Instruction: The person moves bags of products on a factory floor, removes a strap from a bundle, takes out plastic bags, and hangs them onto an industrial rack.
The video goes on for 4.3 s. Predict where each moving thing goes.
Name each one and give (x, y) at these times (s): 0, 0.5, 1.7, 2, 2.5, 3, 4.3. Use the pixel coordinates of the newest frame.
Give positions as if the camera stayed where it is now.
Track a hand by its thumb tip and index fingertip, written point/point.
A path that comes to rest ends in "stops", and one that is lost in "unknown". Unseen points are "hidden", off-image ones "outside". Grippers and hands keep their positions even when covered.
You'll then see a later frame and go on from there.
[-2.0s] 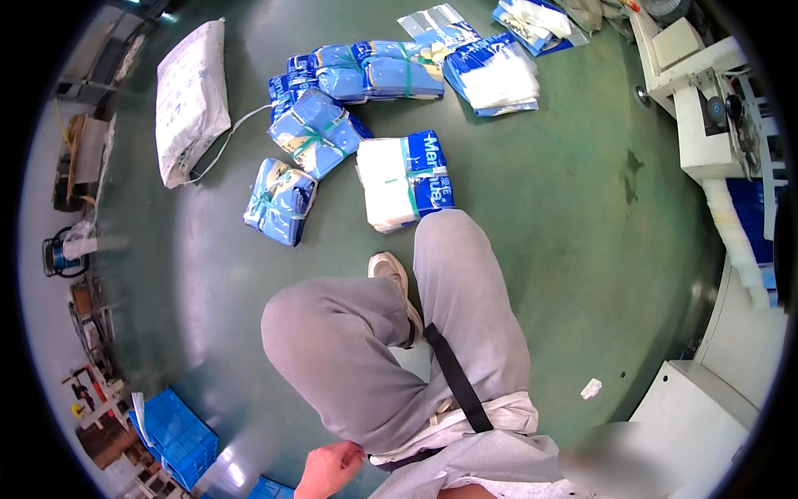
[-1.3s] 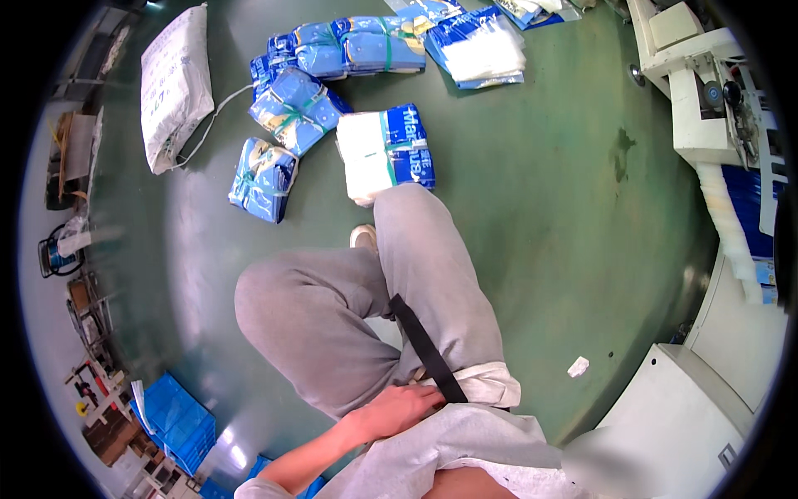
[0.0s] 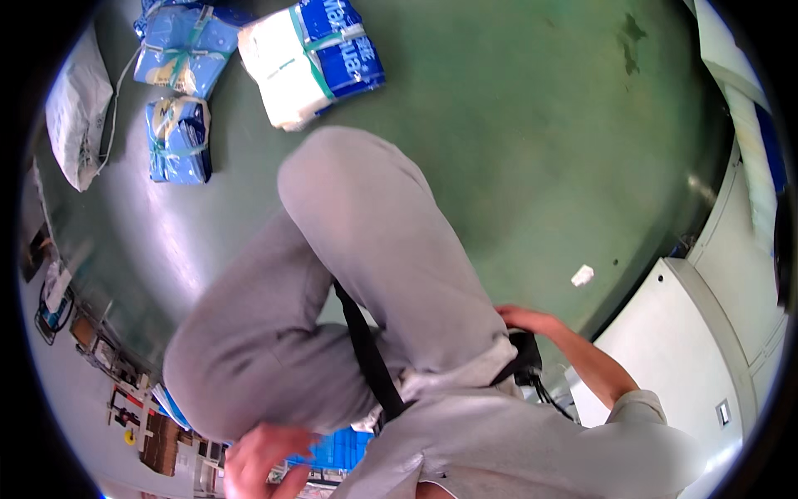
stack of blue and white plastic bags: (311, 60) (311, 60) (346, 93) (352, 98) (354, 65) (347, 98) (330, 105)
teal plastic strap: (309, 50) (309, 50) (366, 89) (378, 96) (335, 47) (349, 80) (351, 106)
left hand: (320, 480)/(317, 460) (239, 172)/(241, 165) (323, 130)/(322, 121) (336, 136)/(324, 125) (330, 136)/(340, 97) (355, 142)/(343, 124) (370, 110)/(363, 113)
right hand: (495, 325)/(481, 317) (451, 136)/(450, 131) (413, 121)/(419, 120) (401, 145)/(409, 138) (379, 106)/(374, 97) (388, 101)/(390, 95) (362, 87)/(373, 89)

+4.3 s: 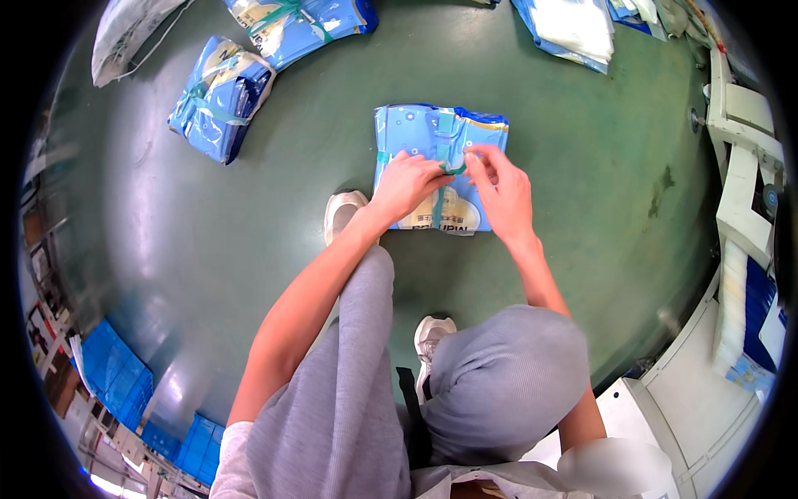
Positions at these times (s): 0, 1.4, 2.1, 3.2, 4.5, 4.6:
stack of blue and white plastic bags: (441, 156) (441, 156) (441, 156) (439, 162) (474, 166) (473, 157)
teal plastic strap: (445, 171) (441, 158) (450, 150) (262, 106) (262, 157) (262, 157)
left hand: (447, 181)/(438, 179) (309, 145)/(300, 135) (412, 236)/(426, 189) unknown
right hand: (468, 160)/(470, 164) (506, 193)/(508, 186) (457, 196)/(462, 207) (482, 205)/(501, 192) (532, 195)/(517, 177) (519, 184)/(513, 171)

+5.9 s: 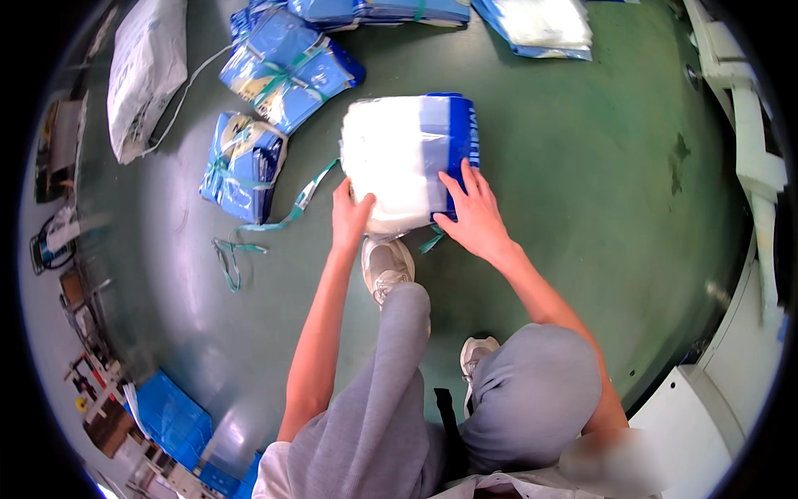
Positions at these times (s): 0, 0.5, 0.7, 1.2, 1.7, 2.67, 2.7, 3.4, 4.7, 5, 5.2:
stack of blue and white plastic bags: (409, 161) (414, 159) (420, 161) (478, 160) (462, 167) (470, 164) (471, 165) (467, 165) (443, 167) (465, 167) (464, 164)
left hand: (372, 196)/(355, 178) (403, 197)/(388, 189) (495, 217)/(471, 187) (387, 224)/(413, 187) (372, 202)/(360, 191) (470, 202)/(477, 194) (470, 202)/(476, 193) (472, 225)/(480, 203) (362, 200)/(371, 196) (422, 207)/(432, 216) (427, 206)/(439, 213)
right hand: (443, 212)/(449, 172) (424, 232)/(439, 174) (477, 205)/(492, 174) (551, 208)/(550, 194) (583, 199)/(593, 190) (498, 196)/(500, 193) (497, 194)/(498, 191) (497, 197)/(494, 192) (548, 183)/(566, 172) (540, 177)/(553, 174) (537, 180)/(543, 172)

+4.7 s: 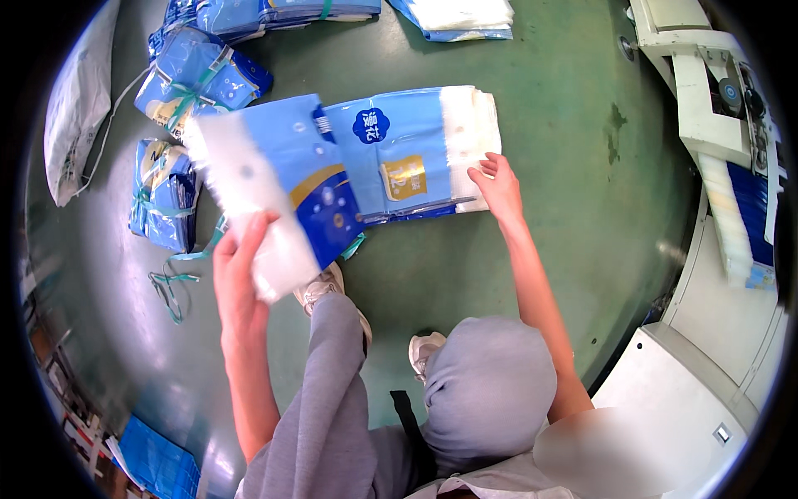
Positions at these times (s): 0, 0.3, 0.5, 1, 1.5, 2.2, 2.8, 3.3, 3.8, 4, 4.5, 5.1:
stack of blue and white plastic bags: (349, 168) (375, 164) (371, 161) (373, 156) (381, 161) (380, 158) (380, 162) (377, 165) (378, 166) (382, 163) (379, 166) (372, 169)
left hand: (261, 219)/(273, 212) (329, 215)/(342, 222) (333, 213)/(349, 218) (340, 204)/(333, 193) (316, 212)/(322, 206) (342, 194)/(344, 192) (337, 198)/(347, 203) (362, 208)/(354, 200) (312, 208)/(322, 211) (319, 213)/(325, 207) (328, 211)/(336, 207) (352, 218)/(355, 209)
right hand: (469, 168)/(488, 153) (460, 162)/(475, 157) (453, 167)/(460, 158) (371, 249)/(358, 230) (488, 170)/(498, 159) (376, 236)/(373, 213) (476, 163)/(484, 156) (386, 239)/(375, 217) (459, 185)/(474, 165) (484, 177)/(499, 167) (468, 187)/(470, 188) (371, 241)/(384, 232)

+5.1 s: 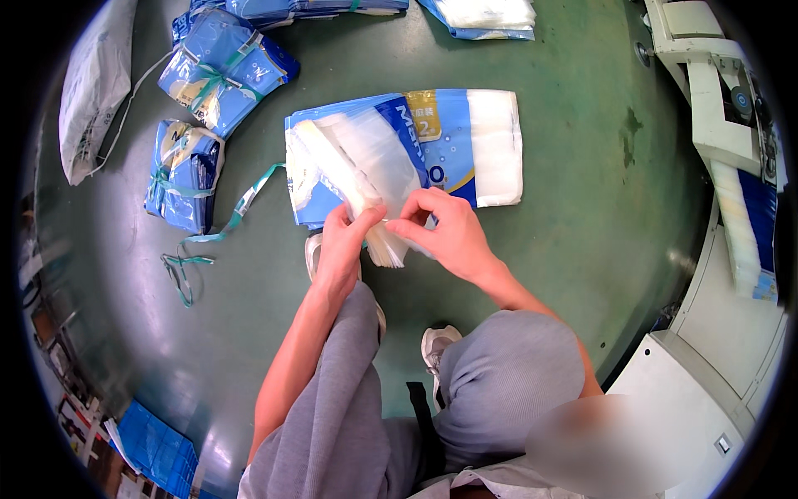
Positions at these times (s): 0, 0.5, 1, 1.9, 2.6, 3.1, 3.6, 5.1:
stack of blue and white plastic bags: (401, 156) (401, 157) (404, 156) (404, 158) (403, 156) (399, 158) (387, 152) (380, 184)
left hand: (380, 203)/(382, 195) (374, 193)/(378, 191) (387, 189)/(391, 189) (458, 239)/(448, 203) (454, 221)/(460, 190) (435, 212)/(447, 190) (440, 211)/(436, 193) (374, 198)/(386, 112)
right hand: (398, 226)/(411, 218) (435, 201)/(430, 189) (441, 190)/(443, 165) (449, 200)/(465, 182) (484, 179)/(485, 152) (459, 197)/(463, 158) (460, 191)/(456, 150) (433, 178)/(420, 174)

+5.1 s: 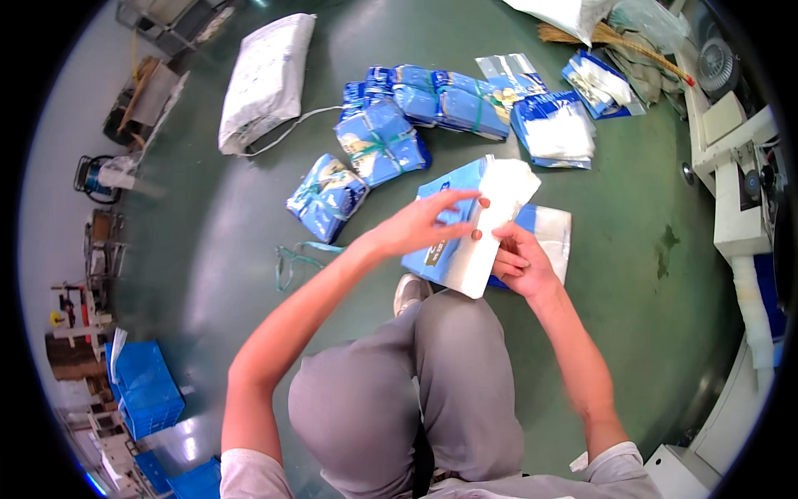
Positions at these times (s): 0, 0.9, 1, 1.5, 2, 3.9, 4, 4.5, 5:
stack of blue and white plastic bags: (471, 225) (395, 231) (408, 222) (577, 363) hidden hidden hidden (523, 336) outside
left hand: (468, 224)/(481, 193) (363, 203)/(381, 159) (340, 206)/(349, 172) (335, 233)/(350, 197) (331, 223)/(351, 194) (331, 234)/(347, 200) (330, 236)/(345, 202) (327, 239)/(340, 206) (334, 234)/(349, 201)
right hand: (496, 231)/(490, 228) (482, 195)/(441, 163) (514, 176)/(469, 135) unknown

